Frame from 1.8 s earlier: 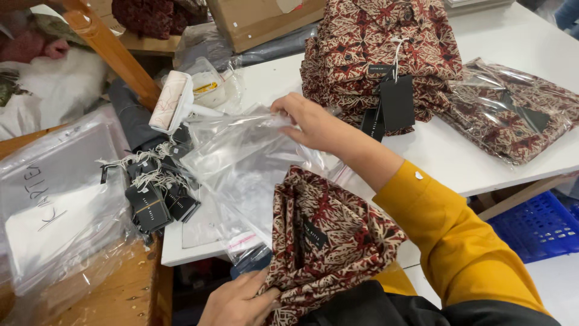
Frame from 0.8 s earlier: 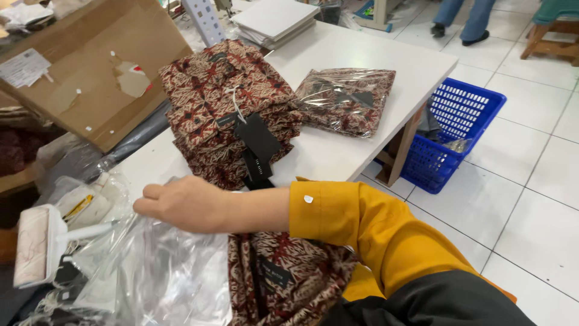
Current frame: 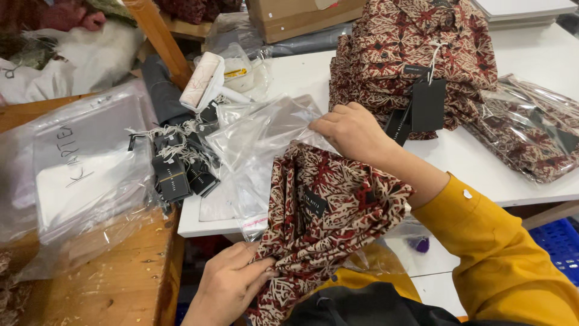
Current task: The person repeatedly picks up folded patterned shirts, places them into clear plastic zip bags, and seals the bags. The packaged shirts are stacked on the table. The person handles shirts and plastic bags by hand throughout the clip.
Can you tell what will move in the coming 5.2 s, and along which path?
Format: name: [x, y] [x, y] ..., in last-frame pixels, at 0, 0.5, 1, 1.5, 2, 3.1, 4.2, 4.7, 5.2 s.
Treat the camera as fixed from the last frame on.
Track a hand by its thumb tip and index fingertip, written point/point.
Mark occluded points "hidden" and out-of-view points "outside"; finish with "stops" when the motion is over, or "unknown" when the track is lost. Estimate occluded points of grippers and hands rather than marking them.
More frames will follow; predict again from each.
folded red and cream patterned shirt: [321, 222] [324, 226] [285, 180] [282, 173] [290, 176] [292, 179] [289, 171] [290, 173] [292, 175]
clear plastic bag: [267, 149] [262, 156] [281, 154] [275, 148] [284, 153] [284, 156] [285, 150] [285, 146] [281, 143]
left hand: [267, 277]/[266, 260] [268, 274]/[265, 260] [273, 233]/[268, 233] [278, 216]/[271, 203] [310, 219]/[305, 202] [304, 248]/[305, 238] [286, 217]/[281, 204] [291, 202]/[286, 187] [234, 187]/[228, 180]
right hand: [325, 134]/[315, 129] [324, 153]/[300, 145] [291, 215]/[265, 202] [328, 182]/[318, 173] [334, 199]/[329, 181] [330, 214]/[329, 205] [325, 200]/[317, 186] [330, 190]/[327, 181] [343, 162]/[342, 161]

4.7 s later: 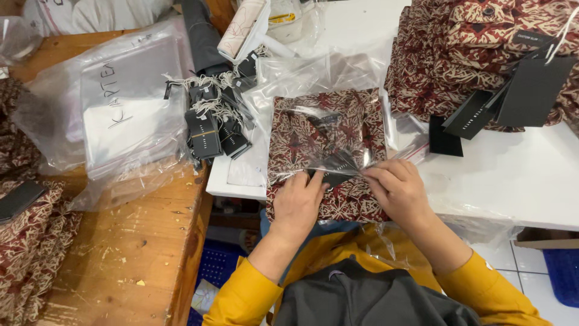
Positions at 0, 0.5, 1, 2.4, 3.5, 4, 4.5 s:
folded red and cream patterned shirt: [327, 154] [329, 158] [324, 173] [308, 121] [322, 113] [325, 115] [320, 122]
clear plastic bag: [326, 122] [321, 119] [323, 144] [308, 127] [320, 121] [325, 120] [321, 125]
left hand: [324, 186]/[320, 170] [263, 164]/[258, 154] [181, 124]/[182, 113] [311, 201]/[310, 195] [330, 276]/[334, 272] [266, 198]/[268, 186] [271, 203]/[268, 186]
right hand: [371, 181]/[370, 171] [392, 149]/[390, 147] [481, 73]/[471, 67] [313, 182]/[295, 157] [328, 172]/[311, 145] [373, 188]/[372, 181] [371, 171]/[371, 165]

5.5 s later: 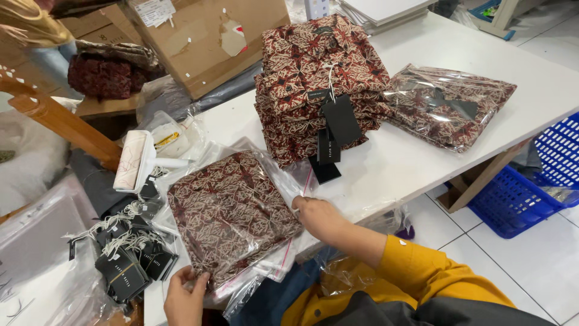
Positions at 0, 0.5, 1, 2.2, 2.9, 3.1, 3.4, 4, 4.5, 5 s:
folded red and cream patterned shirt: [233, 216] [286, 234] [521, 48] [471, 74] stops
clear plastic bag: [233, 216] [286, 234] [520, 50] [471, 74] stops
folded red and cream patterned shirt: [324, 60] [324, 60] [324, 60] [334, 42] [328, 53] [328, 53] [329, 51] [330, 53] [346, 83] [272, 200]
left hand: [206, 276]/[188, 271] [203, 295]/[199, 280] [251, 236]/[251, 226] [348, 98]/[352, 74] [348, 116]/[347, 114] [339, 114]/[351, 107] [350, 117]/[368, 107] [331, 104]/[336, 70] [303, 123]/[315, 97] [277, 258]/[276, 233]
right hand: [294, 214]/[295, 208] [344, 183]/[336, 170] [553, 18]/[562, 5] [342, 91]/[331, 54] [387, 90]/[386, 76] [386, 90]/[385, 79] [386, 91]/[384, 79] [397, 89]/[397, 76] [342, 104]/[316, 101] [299, 153]/[283, 164]

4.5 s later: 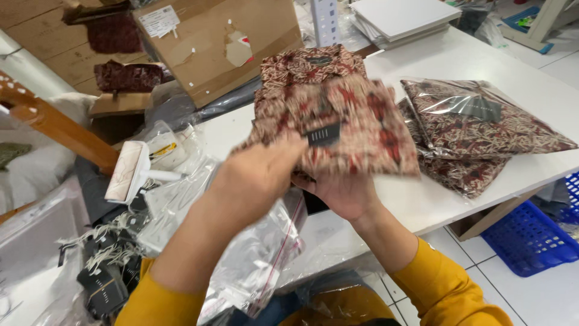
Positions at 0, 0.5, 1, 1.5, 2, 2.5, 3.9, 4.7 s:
folded red and cream patterned shirt: [335, 127] [260, 229] [252, 237] [263, 234] [266, 241] [234, 246] outside [262, 313]
clear plastic bag: [249, 245] [249, 245] [249, 245] [249, 245] [249, 245] [249, 245] [215, 239] [161, 289]
left hand: [281, 171]/[295, 146] [254, 298]/[255, 270] [186, 292]/[152, 281] [213, 271]/[202, 264] [221, 276]/[221, 261] [239, 288]/[230, 265] outside outside
right hand: [333, 144]/[305, 139] [292, 180]/[277, 188] [311, 263]/[311, 227] [309, 258]/[307, 228] [311, 276]/[300, 258] [278, 292]/[265, 259] [250, 222]/[253, 221] [206, 253]/[201, 238]

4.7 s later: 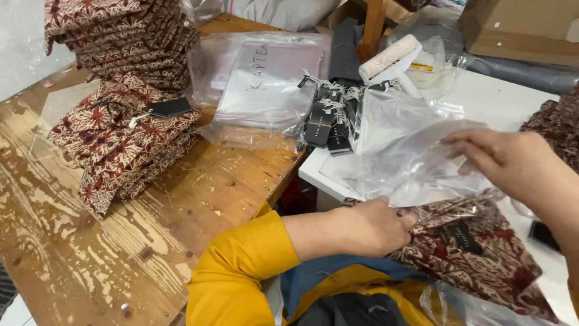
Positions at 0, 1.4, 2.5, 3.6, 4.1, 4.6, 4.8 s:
folded red and cream patterned shirt: [461, 249] [379, 166] [406, 180] [466, 135] [422, 151] [432, 140] [435, 140]
clear plastic bag: [421, 158] [436, 153] [425, 146] [465, 134] [427, 154] [439, 144] [442, 143]
left hand: [389, 246]/[388, 242] [366, 199]/[359, 193] [349, 166]/[349, 160] [399, 232]/[404, 219] [389, 219]/[391, 211] [406, 208]/[406, 201] [402, 208]/[403, 202]
right hand: [448, 165]/[442, 151] [430, 179]/[422, 161] [466, 190]/[467, 180] [381, 63]/[381, 32] [403, 203]/[401, 172] [426, 202]/[418, 163] [425, 203]/[417, 164]

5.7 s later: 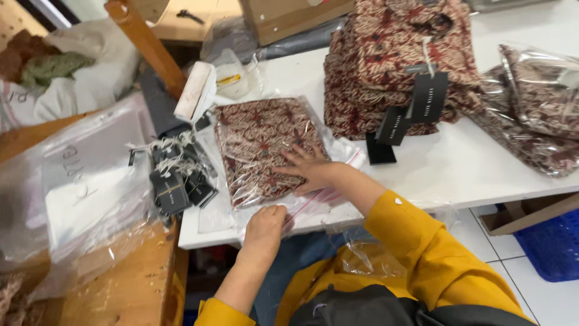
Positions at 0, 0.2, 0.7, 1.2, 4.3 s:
folded red and cream patterned shirt: [270, 149] [270, 153] [270, 154] [266, 148] [250, 175]
clear plastic bag: [270, 156] [269, 157] [269, 161] [267, 157] [250, 177]
left hand: [285, 220]/[282, 215] [286, 219]/[282, 215] [283, 224]/[281, 220] [306, 255]/[310, 243] [216, 202]/[214, 201]
right hand: [298, 198]/[272, 170] [298, 201]/[273, 172] [298, 202]/[272, 173] [295, 197]/[269, 168] [314, 203]/[324, 196]

